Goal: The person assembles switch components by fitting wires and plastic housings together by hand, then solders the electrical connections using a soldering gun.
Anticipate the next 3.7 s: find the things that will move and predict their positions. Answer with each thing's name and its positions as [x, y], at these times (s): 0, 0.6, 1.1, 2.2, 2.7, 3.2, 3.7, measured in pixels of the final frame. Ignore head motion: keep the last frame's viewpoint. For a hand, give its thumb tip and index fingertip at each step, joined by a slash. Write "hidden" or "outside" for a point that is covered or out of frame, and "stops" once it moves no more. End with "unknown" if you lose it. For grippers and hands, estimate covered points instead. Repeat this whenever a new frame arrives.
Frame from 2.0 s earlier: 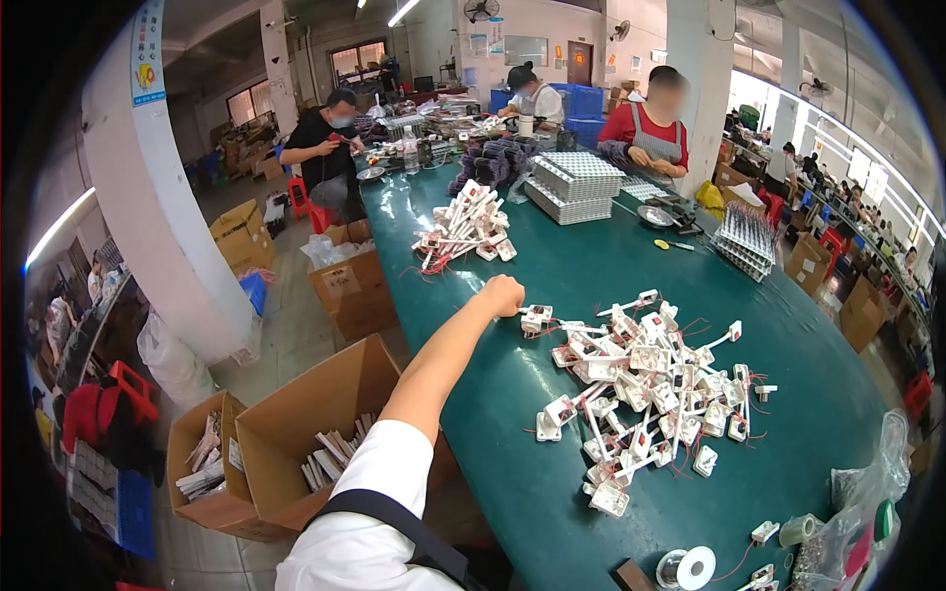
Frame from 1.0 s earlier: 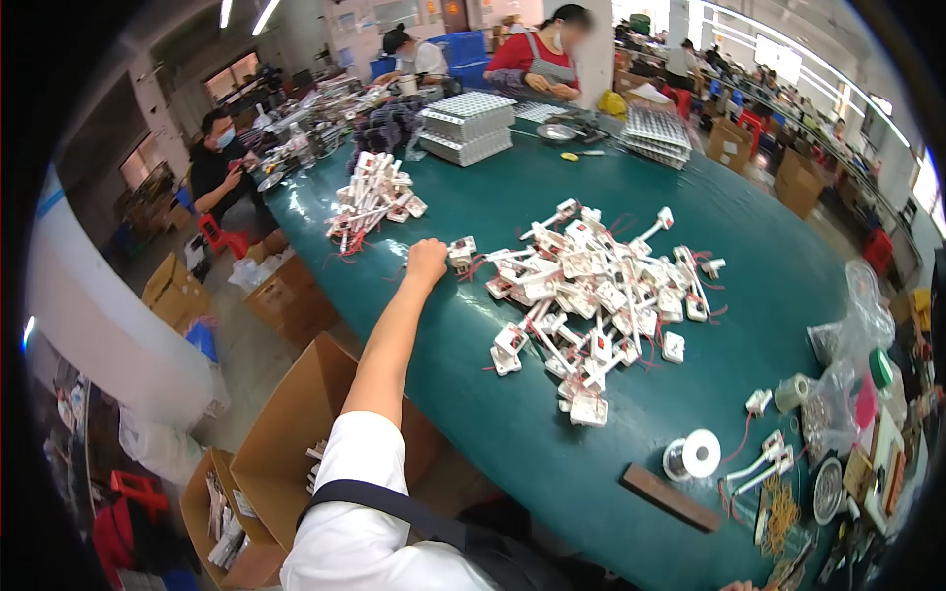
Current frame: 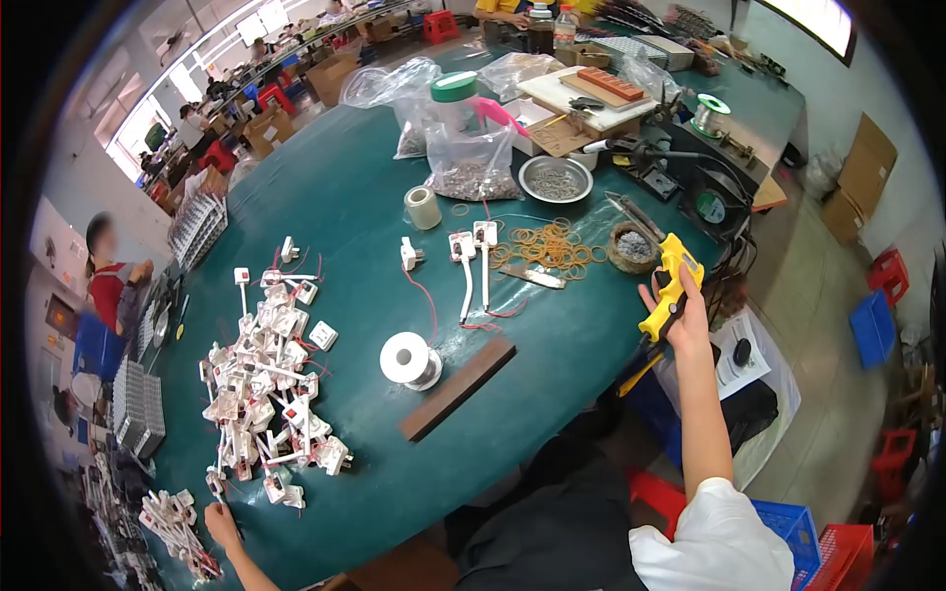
yellow soldering gun: [673, 270] [667, 239] [656, 252] [648, 258] [648, 258] [648, 258] [657, 254]
white plug plate with metal prongs: [409, 254] [409, 254] [409, 254] [401, 309] [381, 384] [457, 434] [464, 444]
red wire: [429, 300] [429, 300] [429, 300] [358, 234] [436, 507] [370, 515] [365, 492]
left hand: [222, 505]/[221, 508] [223, 505]/[221, 509] [221, 506]/[220, 508] [233, 540]/[239, 528] [341, 433]/[366, 416] [416, 469]/[405, 460] [434, 460]/[426, 457]
right hand: [684, 266]/[671, 262] [673, 234]/[661, 235] [663, 270]/[680, 295] [345, 238]/[348, 249] [439, 517]/[414, 522] [452, 455]/[419, 427] [641, 277]/[676, 286]

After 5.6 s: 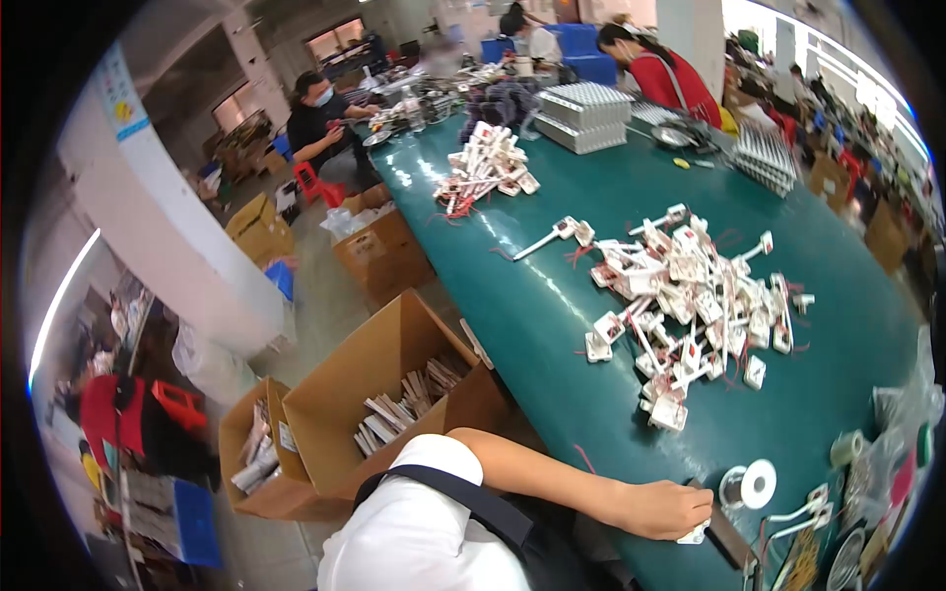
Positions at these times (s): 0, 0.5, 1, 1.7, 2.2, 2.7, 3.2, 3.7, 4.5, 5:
white plug plate with metal prongs: hidden hidden [683, 517] [678, 521] [679, 520] [679, 523] [680, 522] [681, 522] [679, 508] [715, 472]
red wire: hidden hidden [560, 457] [636, 470] [641, 471] [643, 474] [644, 475] [645, 474] [653, 466] [727, 453]

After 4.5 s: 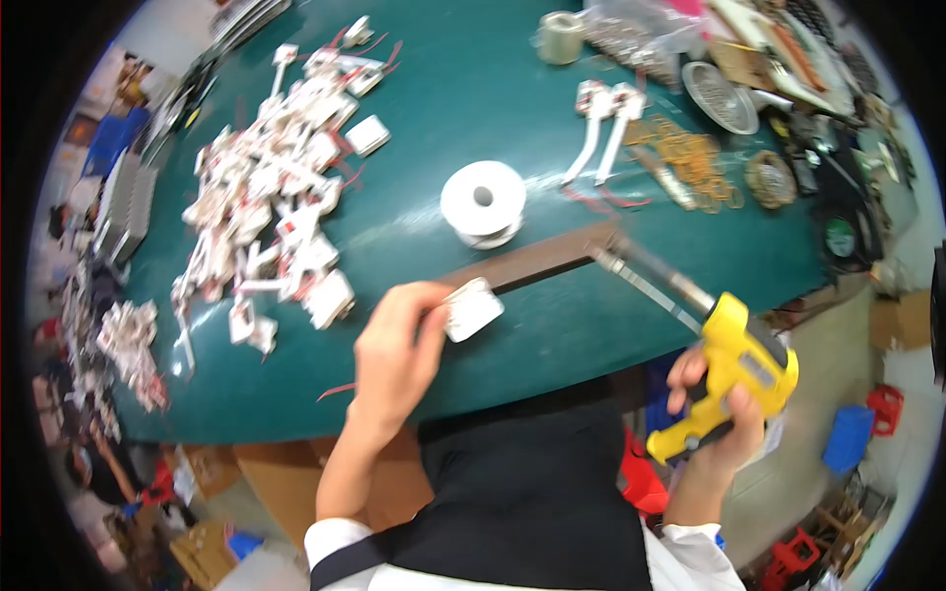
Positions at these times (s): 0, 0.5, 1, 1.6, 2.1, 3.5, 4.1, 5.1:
yellow soldering gun: [736, 355] [802, 237] [790, 252] stops
white switch housing with tube: [180, 300] [180, 300] [180, 300] [180, 300] [180, 300] [204, 330] [236, 285] [207, 305]
white plug plate with metal prongs: [470, 309] [443, 246] [403, 230] stops
red wire: [340, 389] [384, 254] [394, 300] [386, 418] [296, 440] [300, 475] [379, 483] [364, 478]
left hand: [441, 308]/[441, 300] [408, 242]/[404, 242] [430, 299]/[430, 298] [327, 449]/[340, 435] [272, 460]/[274, 451] [186, 418]/[191, 404] [210, 333]/[225, 324] [190, 358]/[202, 346]
right hand: [741, 389]/[719, 321] [806, 238]/[785, 219] [714, 271]/[720, 253] [554, 347]/[501, 350] [456, 382]/[445, 307] [280, 429]/[288, 413] [414, 489]/[399, 510] [400, 481]/[385, 496]

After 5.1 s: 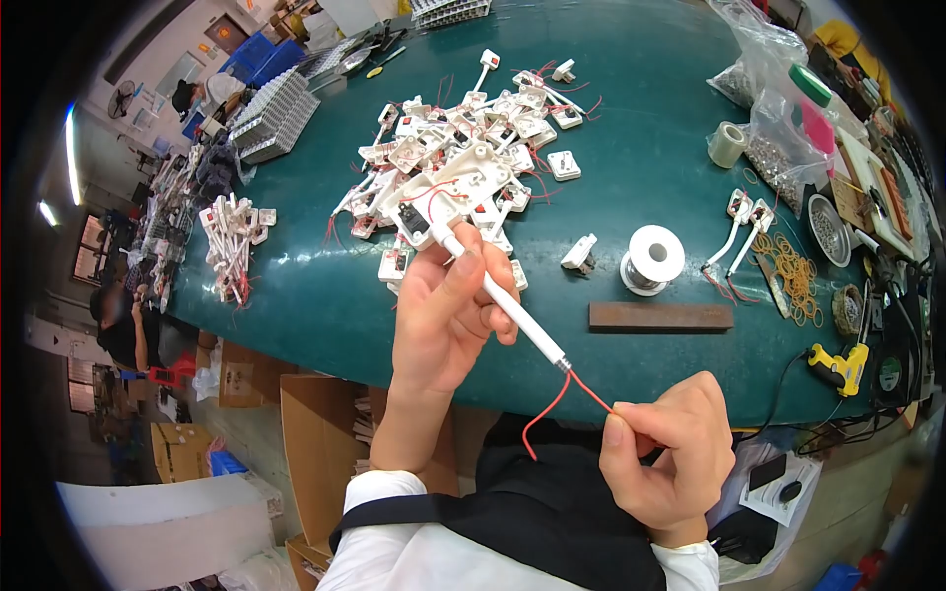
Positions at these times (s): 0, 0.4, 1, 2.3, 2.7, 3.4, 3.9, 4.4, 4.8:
white switch housing with tube: [436, 226] [427, 230] [425, 253] [440, 265] [442, 267] [456, 265] [457, 266] [430, 266] [466, 247]
red wire: [594, 396] [604, 379] [624, 363] [632, 365] [635, 357] [632, 363] [632, 362] [633, 354] [606, 384]
left hand: [460, 250]/[469, 249] [488, 278]/[483, 263] [519, 302]/[512, 288] [525, 303]/[513, 280] [526, 302]/[514, 279] [537, 305]/[525, 284] [542, 312]/[533, 287] [531, 305]/[519, 283] [546, 305]/[547, 291]
right hand: [611, 410]/[627, 404] [602, 389]/[617, 373] [628, 374]/[632, 371] [643, 361]/[652, 366] [639, 363]/[652, 360] stops

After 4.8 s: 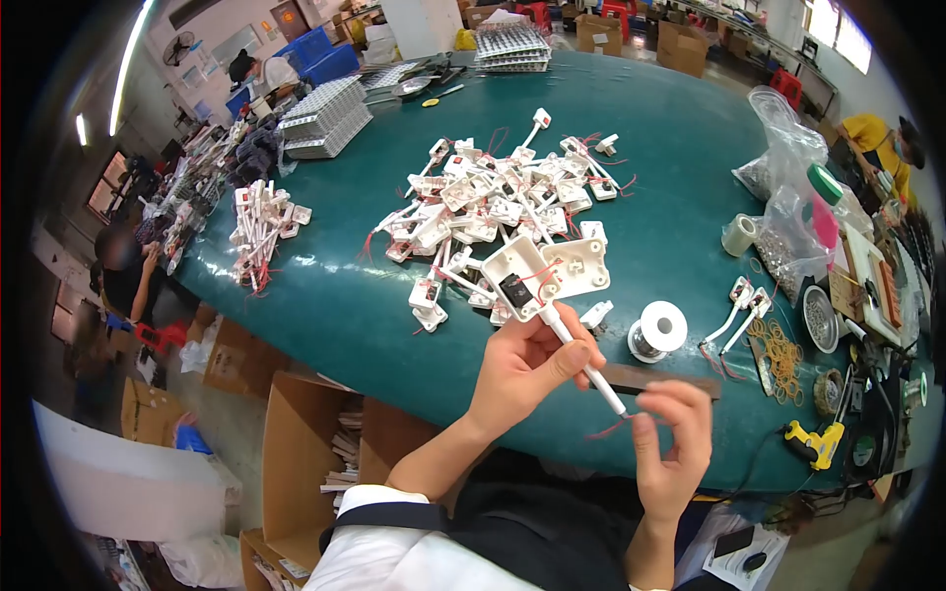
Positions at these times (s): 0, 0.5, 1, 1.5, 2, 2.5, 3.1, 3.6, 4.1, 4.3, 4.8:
yellow soldering gun: [822, 443] [822, 443] [822, 443] [822, 443] [822, 443] [822, 443] [819, 441] [843, 468] [829, 483] [850, 449] [726, 442]
white switch housing with tube: [537, 295] [620, 356] [645, 367] [603, 416] [597, 395] [590, 409] [595, 408] [592, 408] [585, 404] stops
red wire: [621, 421] [638, 357] [650, 371] [604, 420] [495, 366] [501, 329] hidden hidden hidden hidden hidden
left hand: [585, 352]/[585, 342] [622, 410]/[636, 372] [622, 413]/[628, 397] [569, 416]/[570, 411] [590, 403]/[601, 392] [583, 397]/[584, 392] [585, 405]/[584, 398] [584, 404]/[583, 397] [574, 407]/[573, 399] stops
right hand: [639, 414]/[650, 406] [641, 383]/[654, 365] [647, 390]/[663, 390] [620, 433]/[630, 423] [613, 416]/[620, 377] [599, 436]/[620, 399] [820, 437]/[805, 455] [834, 464]/[839, 456] [800, 487]/[830, 432] [791, 467]/[824, 405] [676, 444]/[704, 407]

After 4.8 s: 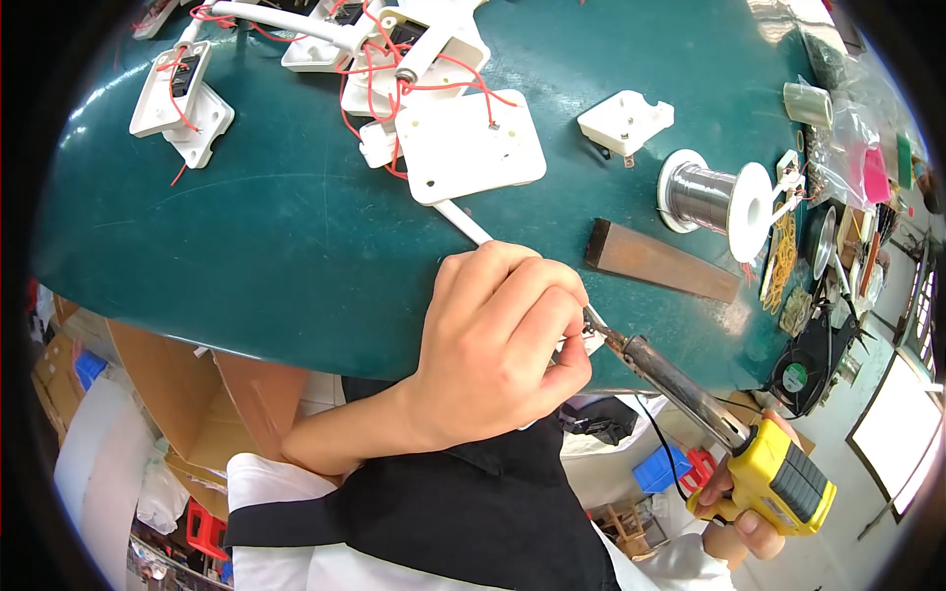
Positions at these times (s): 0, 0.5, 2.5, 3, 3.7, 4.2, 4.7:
yellow soldering gun: [769, 470] [763, 463] [762, 479] [783, 481] [768, 379] [761, 393] [760, 375]
white switch housing with tube: [588, 332] hidden [589, 328] [590, 329] [606, 341] [593, 333] [596, 329]
right hand: [745, 526]/[767, 406] [745, 508]/[757, 394] [702, 529]/[749, 422] [753, 525]/[785, 419] [758, 392]/[799, 369] [758, 421]/[781, 360] [754, 403]/[778, 343]

